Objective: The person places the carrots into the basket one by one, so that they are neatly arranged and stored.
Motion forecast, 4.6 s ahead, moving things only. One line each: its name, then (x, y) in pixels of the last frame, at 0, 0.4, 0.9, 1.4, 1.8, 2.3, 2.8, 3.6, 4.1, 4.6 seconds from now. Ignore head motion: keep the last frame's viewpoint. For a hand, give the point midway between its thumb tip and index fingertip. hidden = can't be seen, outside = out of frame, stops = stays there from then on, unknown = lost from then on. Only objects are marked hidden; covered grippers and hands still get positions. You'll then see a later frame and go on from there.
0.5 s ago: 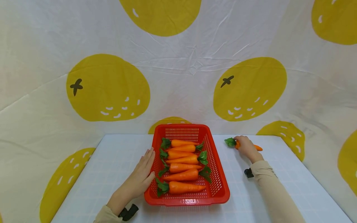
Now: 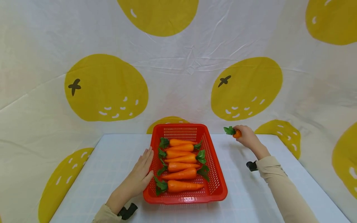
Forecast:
orange carrot with green leaves: (239, 134) (238, 127) (227, 126) (204, 144) (189, 164) (181, 177) (184, 184) (187, 192) stops
right hand: (236, 135) (236, 127) (229, 124) (208, 140) (193, 157) (184, 172) (187, 181) (193, 191) (194, 189) (198, 169)

